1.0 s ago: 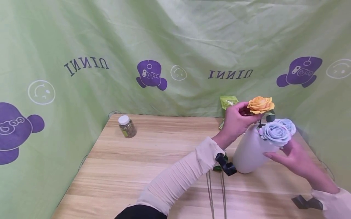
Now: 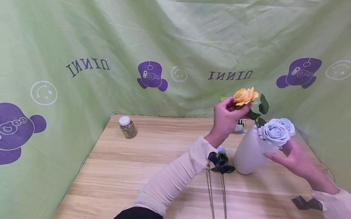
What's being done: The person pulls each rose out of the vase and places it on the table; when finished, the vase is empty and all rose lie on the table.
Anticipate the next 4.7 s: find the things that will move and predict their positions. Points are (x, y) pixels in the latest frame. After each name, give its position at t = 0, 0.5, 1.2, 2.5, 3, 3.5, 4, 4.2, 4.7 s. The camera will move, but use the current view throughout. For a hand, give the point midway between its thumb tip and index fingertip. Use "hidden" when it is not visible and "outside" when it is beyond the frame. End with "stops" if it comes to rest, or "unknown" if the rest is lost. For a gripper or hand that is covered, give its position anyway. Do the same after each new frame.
orange rose: (245, 97) (239, 93) (230, 89) (202, 87) (196, 91) (189, 91) (184, 94) (183, 95) (183, 108)
left hand: (250, 102) (245, 99) (238, 94) (211, 88) (204, 92) (196, 93) (191, 95) (189, 97) (189, 112)

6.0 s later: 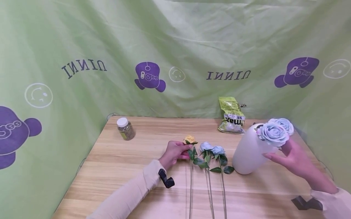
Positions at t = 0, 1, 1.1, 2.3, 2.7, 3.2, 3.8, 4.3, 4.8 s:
orange rose: (190, 141) (194, 145) (194, 145) (193, 147) stops
blue rose with lilac center: (273, 134) (273, 134) (273, 134) (273, 134) (273, 134) (273, 134) (273, 134) (277, 129) (277, 125)
left hand: (191, 148) (194, 153) (193, 153) (188, 147) (204, 137) (246, 135) (269, 137) (272, 134) (271, 130)

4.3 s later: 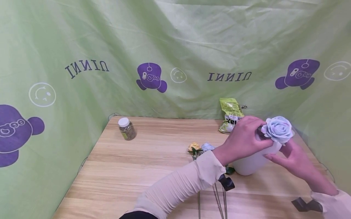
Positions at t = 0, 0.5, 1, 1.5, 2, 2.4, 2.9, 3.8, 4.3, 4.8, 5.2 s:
blue rose with lilac center: (277, 130) (278, 126) (268, 116) (261, 110) (256, 106) (252, 104) (241, 97) (226, 91) (217, 88) (187, 84) (171, 87)
left hand: (273, 135) (271, 130) (265, 124) (258, 118) (256, 116) (253, 113) (244, 106) (231, 99) (223, 95) (195, 92) (177, 93)

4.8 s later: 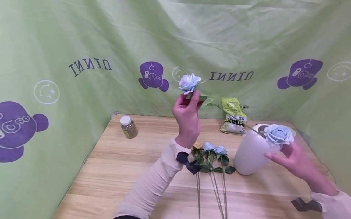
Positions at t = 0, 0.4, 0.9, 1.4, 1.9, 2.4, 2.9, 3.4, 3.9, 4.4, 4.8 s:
blue rose with lilac center: (189, 83) (171, 86) (171, 91) (183, 104) (188, 125) (185, 139) (184, 142) (183, 143) (183, 145) (183, 145) (179, 145)
left hand: (196, 91) (179, 91) (178, 97) (187, 113) (190, 132) (184, 147) (183, 150) (183, 150) (182, 152) (180, 151) (182, 139)

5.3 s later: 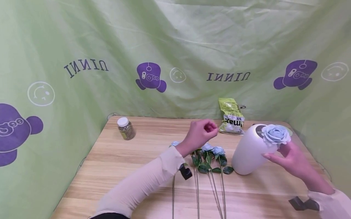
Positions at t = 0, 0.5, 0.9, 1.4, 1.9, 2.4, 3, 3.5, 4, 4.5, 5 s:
pale blue rose: (276, 134) (276, 134) (276, 134) (275, 131) (274, 130) (267, 123) (258, 116) (255, 113) (251, 109) (254, 109) (257, 109)
left hand: (218, 131) (258, 130) (272, 135) (277, 135) (275, 131) (267, 124) (258, 117) (256, 115) (253, 112) (255, 111) (258, 110)

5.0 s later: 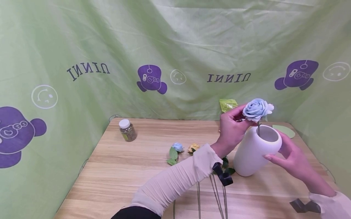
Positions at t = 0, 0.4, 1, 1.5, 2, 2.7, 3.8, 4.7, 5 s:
pale blue rose: (257, 109) (256, 106) (243, 100) (232, 93) (214, 91) (203, 93) (185, 98) (175, 114) (170, 121)
left hand: (258, 110) (257, 107) (247, 102) (238, 96) (223, 93) (211, 94) (191, 98) (180, 116) (174, 125)

